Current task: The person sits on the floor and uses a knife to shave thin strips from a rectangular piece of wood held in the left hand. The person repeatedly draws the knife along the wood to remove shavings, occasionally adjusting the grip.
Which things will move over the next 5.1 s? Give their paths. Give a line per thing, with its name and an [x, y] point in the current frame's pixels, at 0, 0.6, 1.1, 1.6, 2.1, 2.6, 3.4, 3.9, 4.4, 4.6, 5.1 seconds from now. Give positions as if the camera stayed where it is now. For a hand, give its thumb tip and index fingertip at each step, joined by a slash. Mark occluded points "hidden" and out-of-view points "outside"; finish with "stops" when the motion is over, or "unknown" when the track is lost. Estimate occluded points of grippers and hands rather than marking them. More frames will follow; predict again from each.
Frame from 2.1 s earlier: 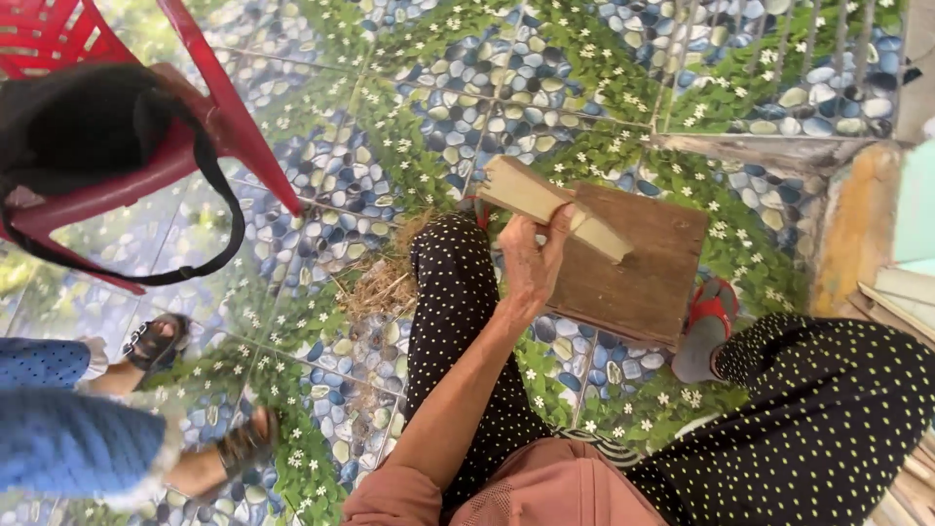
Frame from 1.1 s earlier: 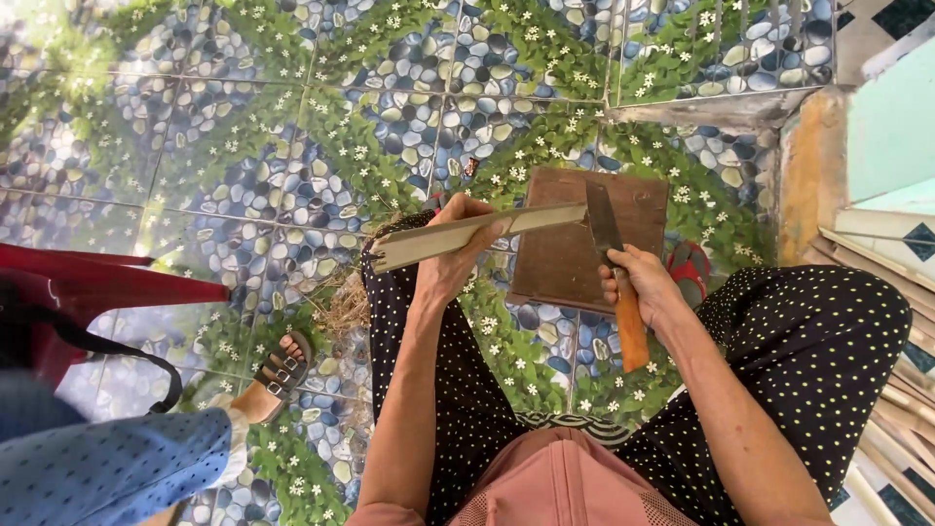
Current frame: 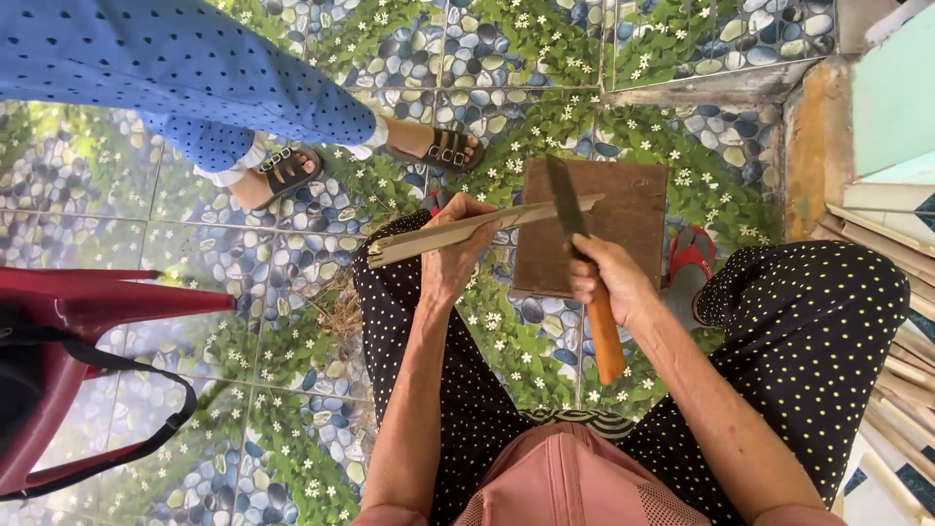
split bamboo strip: [482, 228] [470, 216] [537, 245] [625, 312] [594, 307] [639, 345] [633, 360] [630, 360] [588, 231] [536, 174] [487, 170]
large knife with orange handle: [586, 270] [590, 271] [668, 257] [716, 241] [695, 239] [720, 246] [716, 237] [742, 225] [727, 230] [671, 250] [618, 258]
left hand: [496, 220]/[494, 211] [515, 215]/[510, 200] [554, 233]/[556, 227] [611, 288]/[627, 272] [598, 303]/[605, 271] [620, 319]/[643, 312] [618, 348]/[641, 331] [614, 344]/[635, 327] [626, 247]/[625, 224] [575, 185]/[572, 171] [486, 157]/[476, 163]
right hand: [569, 242]/[575, 255] [578, 244]/[587, 253] [650, 239]/[644, 246] [706, 216]/[694, 224] [687, 216]/[676, 222] [717, 203]/[702, 196] [710, 208]/[700, 207] [729, 205]/[717, 203] [717, 222]/[715, 220] [662, 232]/[658, 233] [613, 228]/[613, 232]

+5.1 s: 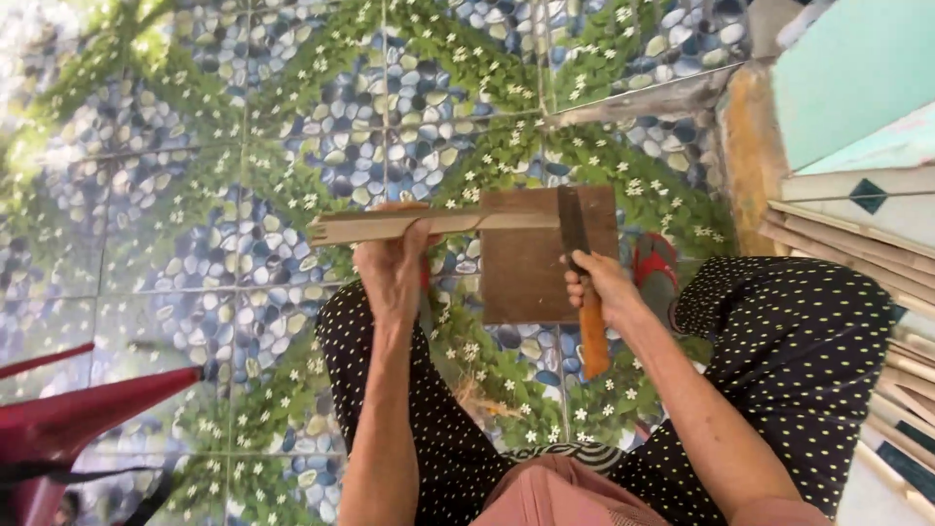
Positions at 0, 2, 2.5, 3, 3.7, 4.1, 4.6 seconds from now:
split bamboo strip: [435, 225] [444, 229] [444, 227] [445, 227] [448, 229] stops
large knife with orange handle: [583, 281] hidden hidden hidden [566, 280] [530, 296] [551, 283]
left hand: [432, 214]/[425, 218] [434, 224]/[434, 216] [432, 225]/[432, 214] [428, 221]/[429, 208] [449, 226]/[449, 218] stops

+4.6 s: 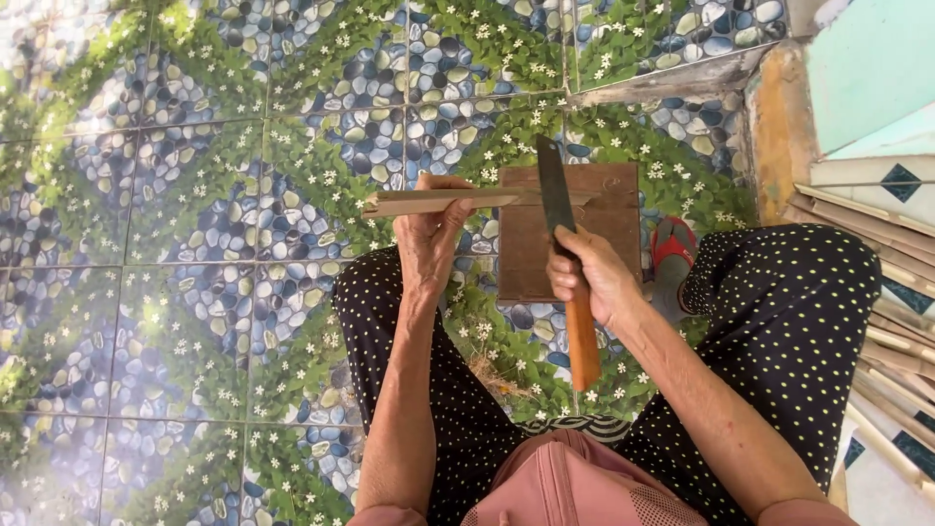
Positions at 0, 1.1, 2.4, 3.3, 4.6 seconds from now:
split bamboo strip: [475, 200] [463, 196] [453, 198] [477, 217] [475, 222]
large knife with orange handle: [568, 260] [573, 259] [563, 265] [586, 238] [591, 231]
left hand: [464, 194]/[466, 186] [445, 187]/[445, 178] [456, 189]/[435, 182] [473, 218]/[462, 201] [484, 228]/[482, 218]
right hand: [552, 233]/[550, 244] [568, 229]/[562, 239] [550, 260]/[543, 256] [598, 265]/[593, 241] [601, 267]/[597, 227]

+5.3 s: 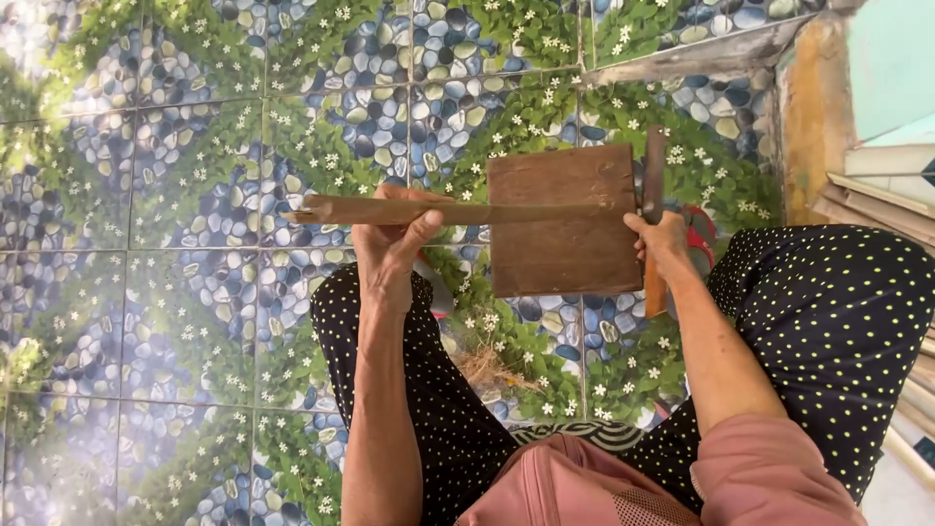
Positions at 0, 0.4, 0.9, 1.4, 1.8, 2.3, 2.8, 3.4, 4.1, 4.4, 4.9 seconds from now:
split bamboo strip: [456, 213] [427, 206] [417, 213] [426, 213] [427, 212] [429, 217] [449, 220] [442, 219] [462, 223] [588, 157] [640, 182]
large knife with orange handle: [653, 222] [627, 211] [606, 244] [553, 226] [598, 224] [597, 236] [520, 241] [550, 230] [567, 220] [601, 194] [615, 184]
low square wooden stool: [564, 221] [543, 214] stops
left hand: [447, 204]/[437, 199] [396, 199]/[397, 196] [406, 201]/[402, 187] [409, 208]/[401, 207] [421, 213]/[412, 209] [421, 213]/[413, 206] [451, 220]/[441, 216] [446, 215]/[436, 215] [499, 231]/[496, 224] [516, 215]/[516, 224] [422, 200]/[454, 193]
right hand: [629, 214]/[637, 225] [604, 205]/[616, 217] [591, 234]/[593, 223] [570, 247]/[564, 227] [597, 262]/[597, 242] [602, 267]/[597, 225] [547, 266]/[531, 229] [559, 262]/[560, 247] [531, 240]/[557, 248] [552, 211]/[559, 227] [590, 208]/[569, 182]

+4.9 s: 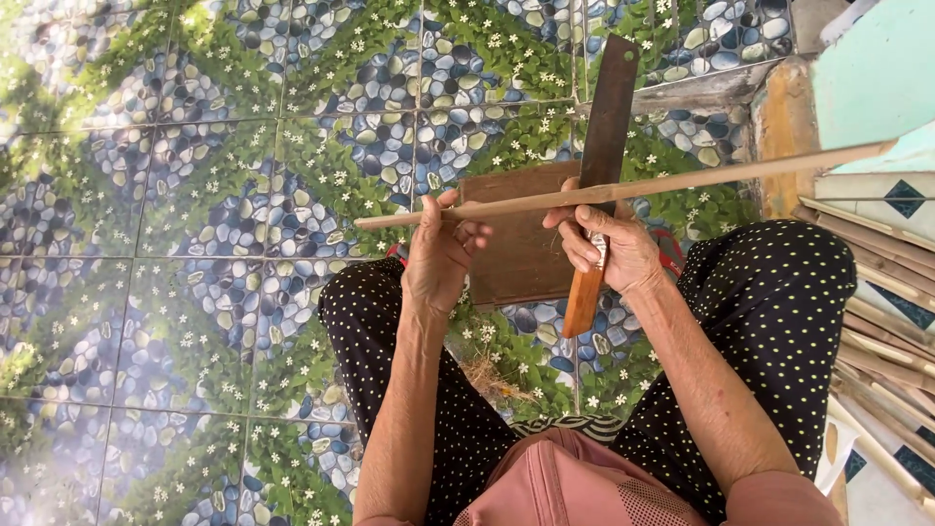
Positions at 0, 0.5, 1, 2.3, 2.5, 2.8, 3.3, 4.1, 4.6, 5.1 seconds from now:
split bamboo strip: [621, 190] [438, 198] [458, 208] [462, 215] [460, 214] [458, 207] [451, 203] [452, 216] [453, 220] [461, 221]
large knife with orange handle: [599, 190] [574, 271] [515, 234] [547, 236] [558, 231] [552, 225] [589, 224] [542, 223] [565, 225] [570, 221]
left hand: [427, 203]/[455, 200] [434, 198]/[405, 185] [460, 210]/[431, 193] [467, 217]/[439, 195] [468, 216]/[441, 195] [465, 210]/[439, 190] [456, 206]/[436, 187] [443, 206]/[449, 198] [444, 209]/[452, 202] [452, 213]/[461, 205]
right hand: [577, 210]/[559, 188] [569, 255]/[566, 253] [535, 251]/[524, 233] [558, 257]/[554, 252] [564, 256]/[562, 253] [563, 246]/[560, 233] [584, 256]/[590, 230] [550, 246]/[546, 219] [572, 249]/[571, 218] [577, 250]/[580, 216]

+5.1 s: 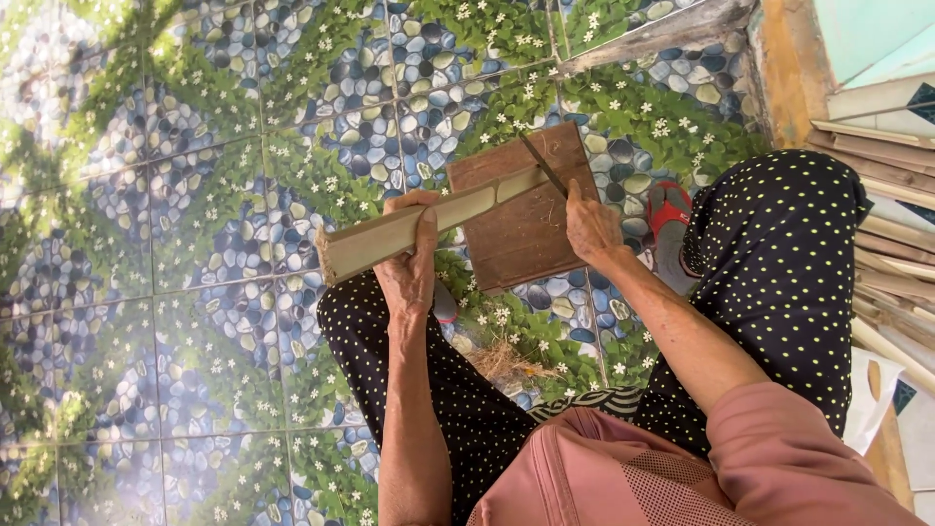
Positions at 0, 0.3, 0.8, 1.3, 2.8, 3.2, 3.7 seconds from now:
large knife with orange handle: [564, 191] [566, 190] [570, 182] [572, 206] [575, 201] [598, 199] [585, 198]
left hand: [425, 210]/[433, 200] [427, 211]/[437, 201] [435, 209]/[437, 196] [455, 214]/[441, 208] [454, 222]/[449, 216] stops
right hand: [575, 220]/[574, 184] [574, 219]/[575, 180] [564, 183]/[565, 173] [559, 209]/[560, 196] [573, 215]/[575, 215] [591, 219]/[593, 219] [581, 208]/[583, 212]

